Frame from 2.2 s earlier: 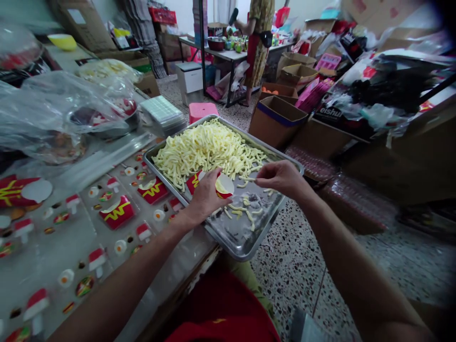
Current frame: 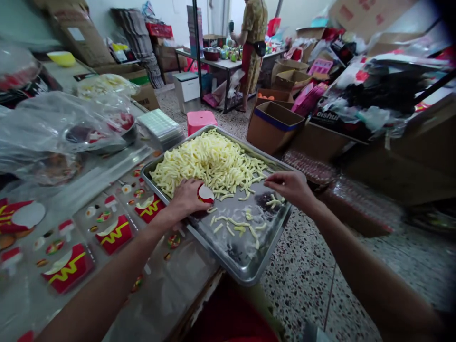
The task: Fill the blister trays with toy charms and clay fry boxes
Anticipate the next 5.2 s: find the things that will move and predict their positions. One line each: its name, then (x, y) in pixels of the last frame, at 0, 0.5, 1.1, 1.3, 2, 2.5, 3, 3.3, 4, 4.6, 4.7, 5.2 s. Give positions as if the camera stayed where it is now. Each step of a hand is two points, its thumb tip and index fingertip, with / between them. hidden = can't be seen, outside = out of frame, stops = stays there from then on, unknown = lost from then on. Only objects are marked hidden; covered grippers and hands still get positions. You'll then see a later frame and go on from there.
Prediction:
red fry box with yellow W: (203, 196) (198, 196) (207, 202) (213, 205) (243, 202) (229, 202) (225, 197) (229, 203) (241, 209) (225, 221) (206, 215) (191, 214)
left hand: (210, 204)/(205, 187) (207, 207)/(201, 180) (215, 212)/(209, 184) (220, 215)/(216, 187) (245, 212)/(238, 189) (229, 209)/(228, 185) (232, 205)/(223, 179) (233, 212)/(228, 185) (244, 221)/(243, 194) (230, 229)/(223, 197) (215, 223)/(205, 193) (202, 223)/(188, 193)
right hand: (267, 181)/(265, 182) (249, 190)/(247, 194) (242, 206)/(238, 207) (259, 200)/(256, 201) (249, 191)/(249, 190) (227, 200)/(225, 202) (255, 178)/(265, 176) (261, 185)/(264, 185) (245, 216)/(242, 218) (229, 214)/(228, 214) (228, 202)/(224, 196) (229, 201)/(228, 197)

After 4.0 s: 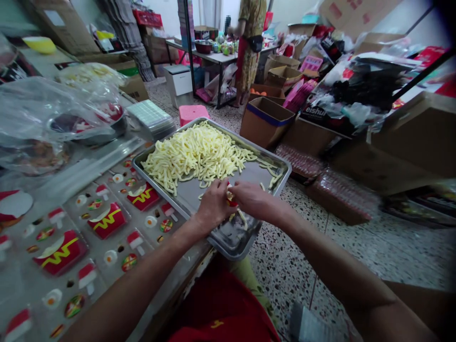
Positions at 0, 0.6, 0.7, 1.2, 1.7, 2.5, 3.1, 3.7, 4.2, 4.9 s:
red fry box with yellow W: (231, 195) (215, 205) (198, 199) (183, 198) (130, 225) outside outside (23, 292) outside outside
left hand: (234, 206)/(232, 181) (220, 212)/(213, 182) (206, 207)/(196, 179) (194, 207)/(180, 179) (197, 209)/(184, 184) (15, 294)/outside (32, 306)/outside (53, 291)/outside outside outside
right hand: (234, 200)/(231, 202) (219, 198)/(218, 199) (219, 188)/(215, 183) (221, 189)/(220, 186) (182, 202)/(185, 209) outside (130, 230)/(135, 233) (20, 291)/(29, 295) outside (56, 246)/(55, 247)

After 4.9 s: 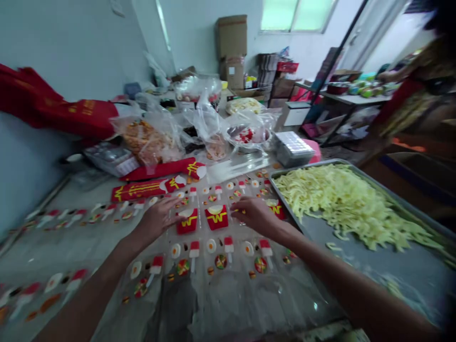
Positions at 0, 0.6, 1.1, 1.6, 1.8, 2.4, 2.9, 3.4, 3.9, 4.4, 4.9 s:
red fry box with yellow W: (196, 170) (201, 167) (275, 214) (306, 236) (311, 224) (320, 227) (310, 228) (307, 222) (298, 223) (328, 223) (383, 232)
left hand: (184, 215)/(183, 201) (199, 177)/(204, 162) (273, 224)/(280, 200) (313, 250)/(306, 222) (323, 245)/(314, 212) (331, 247)/(325, 215) (328, 251)/(313, 214) (321, 242)/(310, 207) (308, 240)/(303, 208) (332, 239)/(333, 209) (400, 252)/(389, 221)
right hand: (233, 211)/(229, 211) (220, 173)/(219, 178) (284, 218)/(279, 220) (329, 237)/(322, 238) (376, 237)/(363, 220) (417, 240)/(400, 229) (390, 243)/(376, 231) (380, 245)/(373, 237) (358, 235)/(358, 236) (374, 238)/(370, 243) (396, 234)/(385, 234)

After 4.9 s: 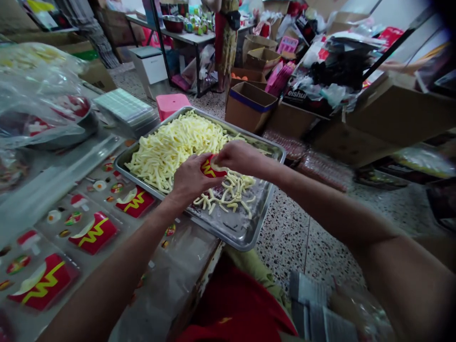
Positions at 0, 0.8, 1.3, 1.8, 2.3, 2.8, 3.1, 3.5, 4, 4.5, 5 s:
red fry box with yellow W: (213, 167) (199, 181) (211, 184) (206, 176) (205, 160) (198, 163) (188, 165) (192, 183) (189, 183) (111, 228) outside
left hand: (224, 176)/(214, 156) (214, 193)/(199, 165) (221, 197)/(210, 169) (212, 185)/(201, 163) (217, 166)/(202, 141) (212, 172)/(193, 148) (201, 176)/(184, 151) (204, 195)/(190, 171) (200, 191)/(186, 168) (137, 233)/(95, 211) outside
right hand: (217, 166)/(214, 169) (255, 170)/(253, 171) (245, 171)/(240, 172) (211, 175)/(208, 173) (203, 157)/(202, 161) (238, 180)/(246, 184) (239, 182)/(241, 183) (227, 186)/(227, 186) (191, 180)/(190, 187) (102, 258)/(105, 246) outside

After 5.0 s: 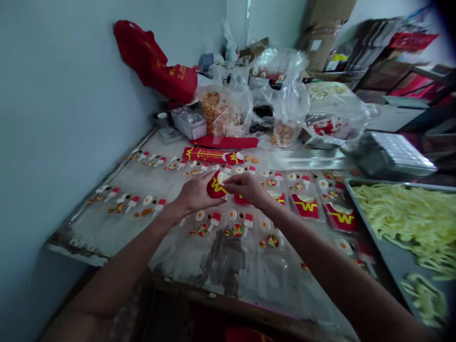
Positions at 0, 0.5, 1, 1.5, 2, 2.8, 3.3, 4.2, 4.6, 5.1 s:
red fry box with yellow W: (218, 185) (216, 191) (214, 198) (215, 196) (218, 191) stops
red fry box with yellow W: hidden (200, 188) (202, 188) (202, 190) (204, 191) (330, 214) (397, 252) (400, 242) (386, 237) (395, 249)
left hand: (226, 201)/(219, 171) (208, 199)/(199, 174) (210, 201)/(202, 175) (208, 208)/(206, 176) (208, 207)/(207, 175) (320, 219)/(340, 198) (384, 263)/(386, 234) (396, 258)/(393, 230) (379, 250)/(380, 225) (384, 258)/(385, 236)
right hand: (225, 186)/(223, 186) (219, 188)/(216, 188) (220, 192)/(218, 196) (223, 193)/(218, 194) (219, 194)/(217, 195) (339, 220)/(330, 221) (448, 277)/(428, 274) (422, 281)/(410, 272) (408, 277)/(402, 274) (429, 299)/(421, 291)

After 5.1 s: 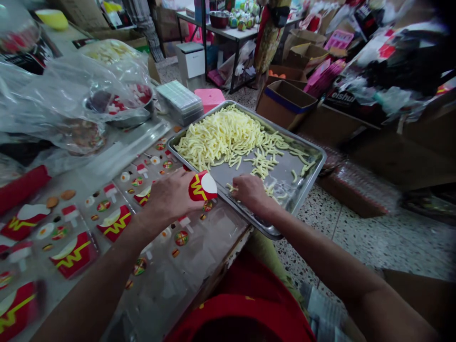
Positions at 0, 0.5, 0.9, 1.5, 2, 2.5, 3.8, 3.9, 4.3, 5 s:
red fry box with yellow W: (202, 187) (212, 184) (204, 191) (221, 179) (241, 172) (212, 174) (175, 201) (137, 219) outside outside
left hand: (201, 200)/(194, 183) (215, 192)/(208, 179) (210, 200)/(207, 183) (228, 191)/(219, 168) (242, 184)/(232, 167) (220, 185)/(214, 173) (193, 212)/(173, 195) (160, 232)/(132, 215) outside outside
right hand: (237, 191)/(235, 188) (219, 183)/(217, 190) (209, 192)/(206, 183) (262, 172)/(258, 172) (250, 172)/(245, 169) (218, 182)/(212, 185) (176, 214)/(170, 212) (137, 235)/(131, 224) outside outside

